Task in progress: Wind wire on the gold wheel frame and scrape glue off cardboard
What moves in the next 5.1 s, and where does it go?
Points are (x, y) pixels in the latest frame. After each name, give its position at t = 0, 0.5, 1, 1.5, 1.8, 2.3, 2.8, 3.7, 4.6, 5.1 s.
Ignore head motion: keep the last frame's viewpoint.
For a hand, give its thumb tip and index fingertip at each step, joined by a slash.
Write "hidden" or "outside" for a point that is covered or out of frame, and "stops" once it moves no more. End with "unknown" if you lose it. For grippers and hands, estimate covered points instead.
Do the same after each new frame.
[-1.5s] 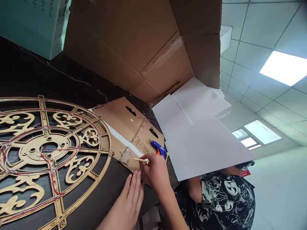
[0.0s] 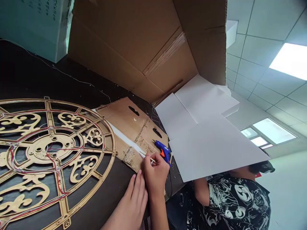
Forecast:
thin wooden stick: (148, 157) (146, 158) (158, 162) (153, 166) (157, 163) (155, 165) (153, 169) (155, 170) (152, 171) (152, 170)
right hand: (148, 154)/(149, 165) (145, 153)/(148, 165) (155, 157)/(154, 164) (152, 164)/(152, 172) (156, 160)/(154, 166) (154, 161)/(154, 170) (151, 163)/(151, 173) (154, 164)/(153, 174) (151, 165)/(151, 175) (152, 164)/(150, 173)

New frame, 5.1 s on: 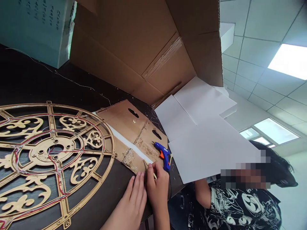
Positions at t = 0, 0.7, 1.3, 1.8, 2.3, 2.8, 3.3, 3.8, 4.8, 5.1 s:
thin wooden stick: (151, 171) (154, 167) (145, 163) (133, 147) (121, 130) (99, 123) (101, 127) (102, 127) (104, 130) (106, 130)
left hand: (147, 209)/(147, 187) outside/(149, 189) (100, 111)/(76, 122) outside outside (79, 113)/(74, 117) (96, 128)/(97, 131) (95, 130)/(97, 133) (95, 129)/(96, 134) (98, 129)/(99, 134)
right hand: (151, 165)/(150, 174) (154, 165)/(150, 173) (147, 166)/(142, 162) (130, 147)/(128, 151) (114, 125)/(112, 129) (103, 126)/(99, 130) (104, 126)/(98, 129) (103, 131)/(98, 132) (105, 133)/(101, 134) (105, 133)/(103, 132)

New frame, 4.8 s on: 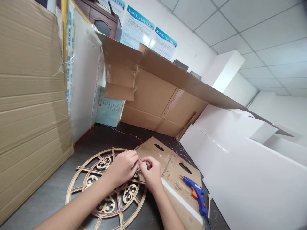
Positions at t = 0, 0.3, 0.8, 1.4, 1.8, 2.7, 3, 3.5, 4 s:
thin wooden stick: (141, 161) (142, 161) (143, 161) (158, 159) (145, 165) (144, 170) (144, 169) (157, 160) (158, 159)
left hand: (137, 161)/(137, 165) (138, 160)/(139, 165) (138, 162)/(138, 166) (137, 169)/(129, 169) (134, 167)/(131, 175) (136, 168)/(133, 174) (136, 168)/(132, 174) (125, 155)/(122, 162) (107, 141)/(101, 149)
right hand: (142, 163)/(140, 165) (142, 164)/(141, 163) (145, 163)/(144, 164) (147, 159)/(145, 161) (140, 166)/(137, 166) (140, 169)/(139, 169) (141, 169)/(139, 169) (151, 157)/(152, 163) (153, 160)/(152, 165)

